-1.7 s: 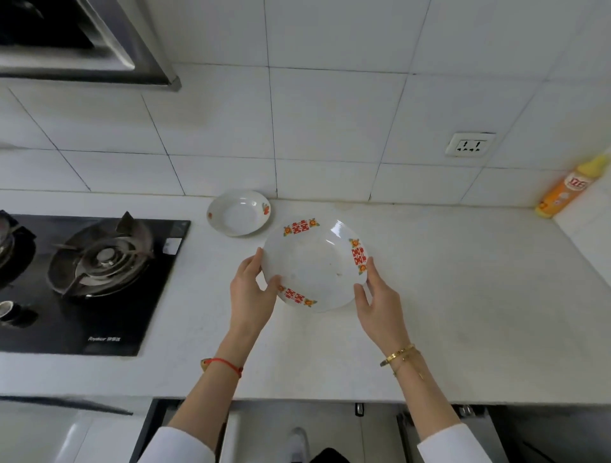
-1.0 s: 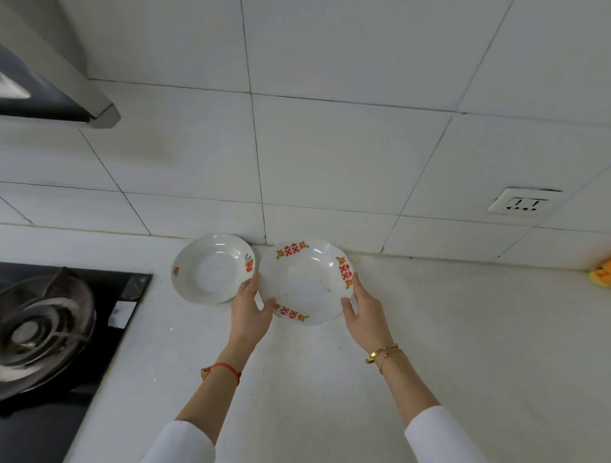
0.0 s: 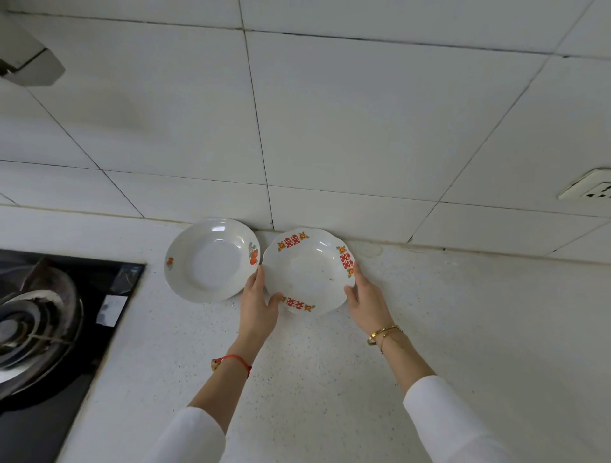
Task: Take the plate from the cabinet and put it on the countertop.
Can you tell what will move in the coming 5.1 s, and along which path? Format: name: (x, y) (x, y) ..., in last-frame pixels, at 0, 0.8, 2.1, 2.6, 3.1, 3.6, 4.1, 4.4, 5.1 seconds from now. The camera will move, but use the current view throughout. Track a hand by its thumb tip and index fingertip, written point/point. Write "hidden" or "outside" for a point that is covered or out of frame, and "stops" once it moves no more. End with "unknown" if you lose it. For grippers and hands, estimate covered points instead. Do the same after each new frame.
left hand: (281, 293)/(260, 264) (267, 296)/(252, 260) outside unknown
right hand: (346, 286)/(358, 258) (355, 281)/(372, 254) outside unknown

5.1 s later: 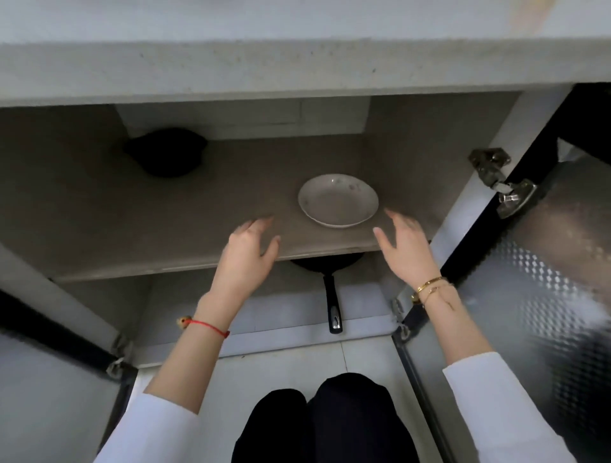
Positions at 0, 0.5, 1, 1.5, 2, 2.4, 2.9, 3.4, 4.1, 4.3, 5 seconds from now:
white plate with pink flowers: (338, 200) (338, 200) (338, 198) (335, 220) (295, 286) (253, 323) (232, 302) (156, 248) hidden hidden hidden
left hand: (275, 238)/(271, 221) (303, 213)/(293, 196) (311, 212)/(305, 198) (302, 239)/(301, 220) (255, 314)/(237, 271) (213, 354)/(187, 306) (201, 347)/(175, 308) (117, 346)/(71, 292) unknown
right hand: (377, 228)/(386, 212) (372, 203)/(385, 191) (372, 209)/(374, 210) (374, 235)/(371, 225) (352, 293)/(349, 265) (322, 320)/(318, 285) (296, 308)/(290, 280) (265, 281)/(253, 242) unknown

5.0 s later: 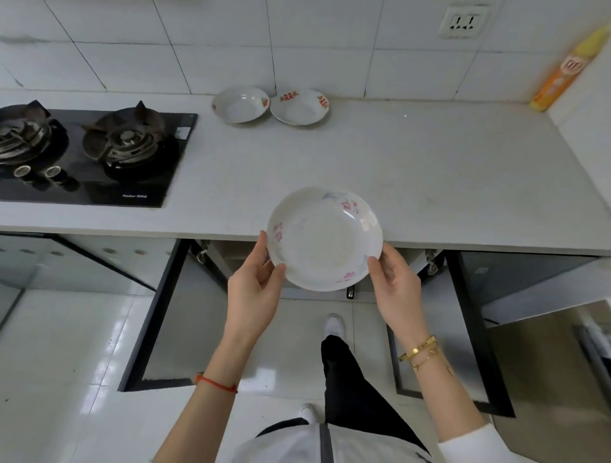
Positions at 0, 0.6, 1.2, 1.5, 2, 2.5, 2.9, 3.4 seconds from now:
white plate with pink flowers: (325, 239) (362, 121) (365, 89) (366, 89) (363, 102) (359, 106) stops
left hand: (280, 268)/(265, 231) (329, 143)/(318, 117) (339, 102)/(332, 83) (342, 98)/(339, 79) (342, 111)/(338, 94) (341, 117)/(334, 99) stops
right hand: (370, 258)/(366, 238) (397, 134)/(395, 123) (391, 101)/(390, 97) (388, 100)/(389, 97) (383, 111)/(385, 109) (380, 114)/(381, 112) stops

